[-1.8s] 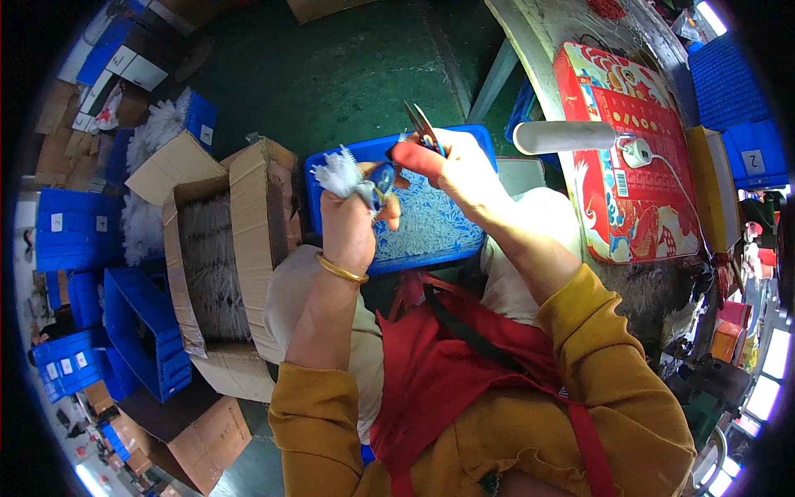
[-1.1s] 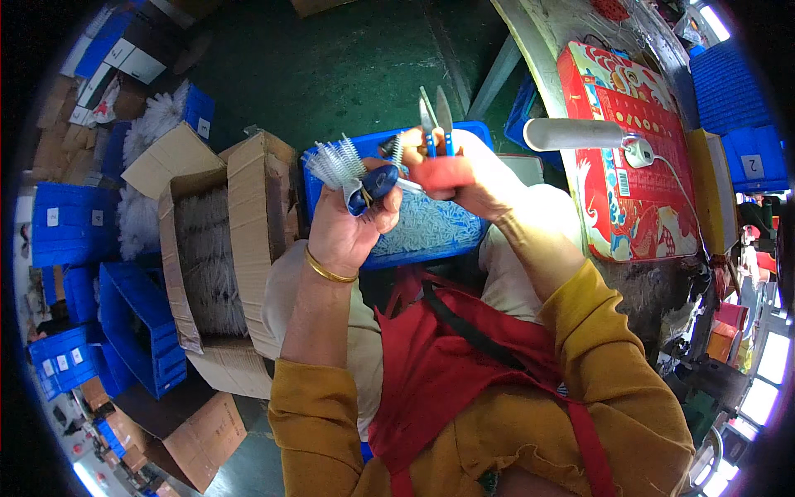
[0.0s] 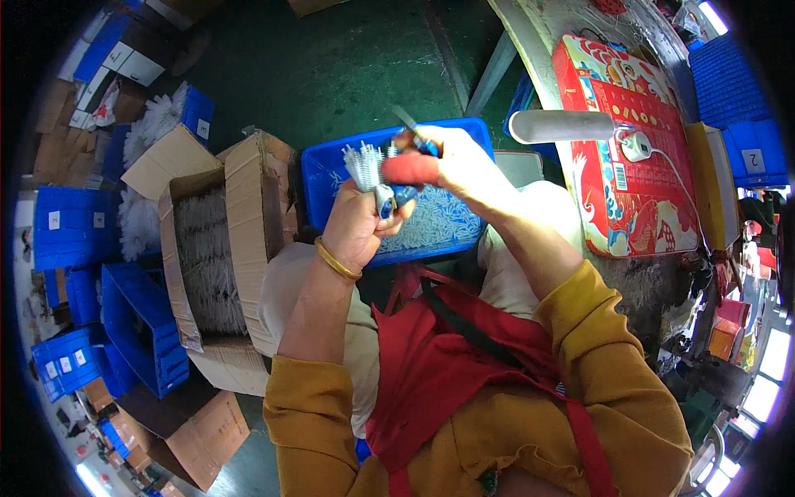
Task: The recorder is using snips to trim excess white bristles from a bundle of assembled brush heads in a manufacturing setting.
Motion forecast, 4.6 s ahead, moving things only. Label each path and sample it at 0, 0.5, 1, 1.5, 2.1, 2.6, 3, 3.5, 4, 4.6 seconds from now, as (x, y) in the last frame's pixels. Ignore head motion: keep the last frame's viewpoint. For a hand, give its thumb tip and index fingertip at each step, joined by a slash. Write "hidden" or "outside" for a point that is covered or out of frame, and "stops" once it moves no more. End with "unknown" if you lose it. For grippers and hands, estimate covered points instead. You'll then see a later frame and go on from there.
bundle of white bristle brushes: (365, 169) (342, 168) (327, 168) (343, 174) (364, 172) (342, 167) (334, 164) (337, 170) (346, 166) (351, 164)
metal thread snips: (419, 135) (427, 146) (432, 129) (429, 135) (414, 146) (432, 128) (433, 142) (424, 138) (433, 130) (432, 125)
left hand: (387, 182)/(403, 172) (375, 178)/(393, 166) (354, 168)/(378, 164) (372, 173)/(384, 166) (392, 195)/(404, 185) (373, 177)/(393, 170) (365, 170)/(387, 163) (365, 167)/(384, 161) (384, 168)/(393, 153) (376, 175)/(395, 164)
right hand: (398, 160)/(403, 160) (394, 168)/(408, 159) (407, 166)/(404, 162) (402, 157)/(405, 159) (390, 173)/(388, 166) (402, 149)/(402, 152) (396, 165)/(401, 160) (406, 171)/(407, 162) (407, 137)/(409, 146) (400, 153)/(399, 152)

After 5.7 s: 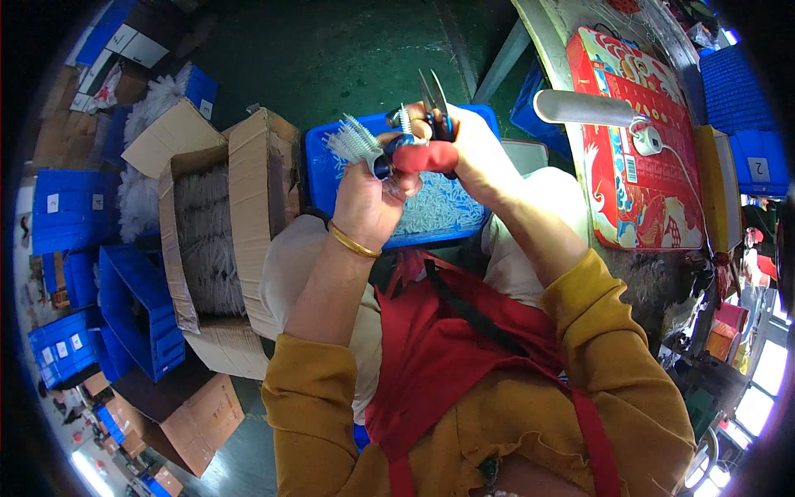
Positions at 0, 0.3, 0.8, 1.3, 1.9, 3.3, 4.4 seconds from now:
bundle of white bristle brushes: (354, 143) (351, 146) (381, 145) (358, 140) (345, 139) (357, 138) (356, 146)
metal thread snips: (439, 114) (442, 112) (442, 101) (449, 119) (440, 119) (451, 103) (447, 114)
left hand: (377, 139)/(402, 136) (390, 146)/(405, 139) (400, 159)/(427, 167) (390, 159)/(411, 144) (373, 129)/(395, 123) (387, 153)/(408, 146) (393, 149)/(404, 138)
right hand: (410, 150)/(416, 133) (411, 135)/(412, 135) (420, 120)/(412, 131) (407, 139)/(424, 130) (410, 145)/(410, 127) (414, 126)/(418, 122) (411, 134)/(409, 133)

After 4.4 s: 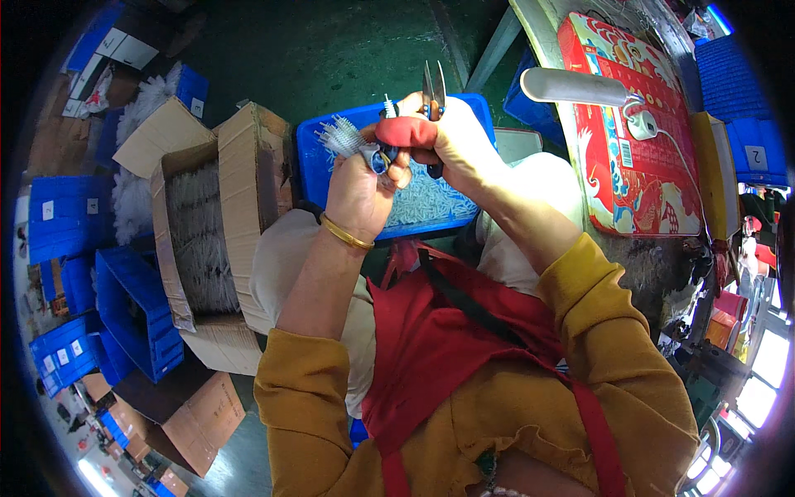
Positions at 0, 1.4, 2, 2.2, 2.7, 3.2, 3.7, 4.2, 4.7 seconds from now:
bundle of white bristle brushes: (343, 138) (341, 132) (330, 132) (326, 133) (341, 137) (348, 129) (344, 136) (325, 130) (338, 137)
metal thread snips: (434, 102) (433, 95) (437, 113) (436, 103) (435, 106) (432, 106) (439, 98) (427, 137) (430, 111)
left hand: (380, 140)/(391, 128) (368, 137)/(383, 126) (361, 139)/(382, 131) (355, 133)/(379, 129) (373, 137)/(388, 129) (372, 149)/(391, 143) (373, 137)/(391, 134) (350, 130)/(370, 118) (361, 130)/(383, 121)
right hand: (397, 124)/(396, 122) (397, 115)/(403, 111) (396, 129)/(398, 120) (410, 124)/(400, 130) (407, 130)/(402, 118) (406, 122)/(399, 122) (402, 119)/(402, 121) (388, 146)/(392, 126) (398, 130)/(398, 125)

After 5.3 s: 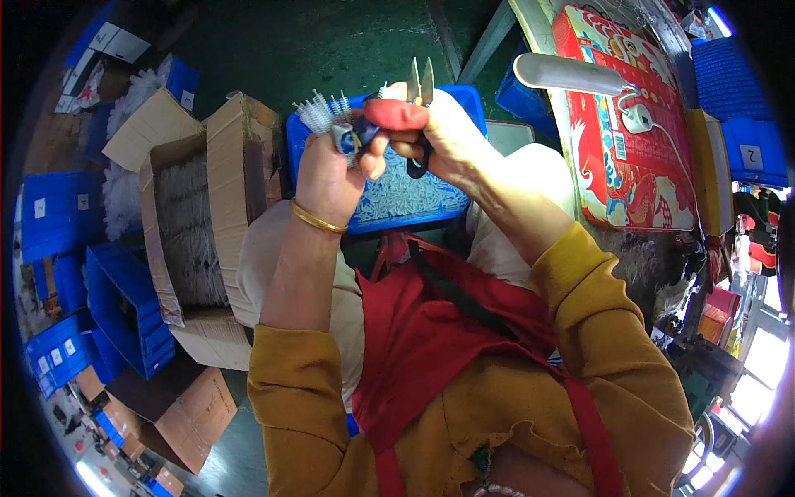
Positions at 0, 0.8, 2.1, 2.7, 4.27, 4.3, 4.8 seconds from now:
bundle of white bristle brushes: (323, 117) (343, 108) (316, 123) (309, 94) (332, 88) (333, 88) (319, 88)
metal thread snips: (420, 97) (384, 152) (413, 109) (461, 64) (415, 78) (416, 81) (427, 68)
left hand: (352, 119)/(371, 113) (365, 113)/(370, 112) (350, 114)/(359, 110) (345, 87)/(358, 80) (349, 92)/(380, 113) (354, 96)/(384, 115) (360, 88)/(376, 93)
right hand: (397, 93)/(399, 110) (386, 140)/(385, 121) (388, 75)/(396, 108) (418, 63)/(413, 70) (367, 70)/(374, 90) (369, 74)/(376, 93) (387, 63)/(393, 80)

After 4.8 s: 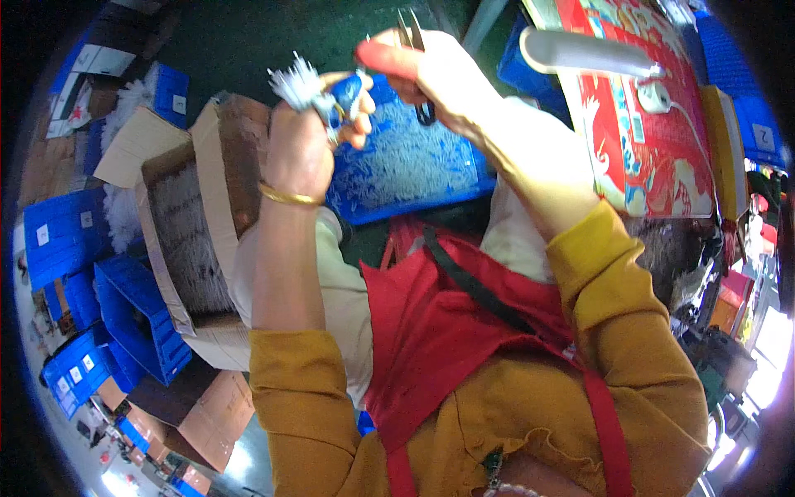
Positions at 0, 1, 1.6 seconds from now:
bundle of white bristle brushes: (298, 87) (286, 104) (309, 110)
metal thread snips: (415, 52) (418, 69) (409, 76)
left hand: (343, 82)/(362, 85) (315, 102)/(347, 95) (340, 108)/(360, 96)
right hand: (368, 52)/(378, 69) (368, 90)/(368, 83) (376, 94)/(373, 89)

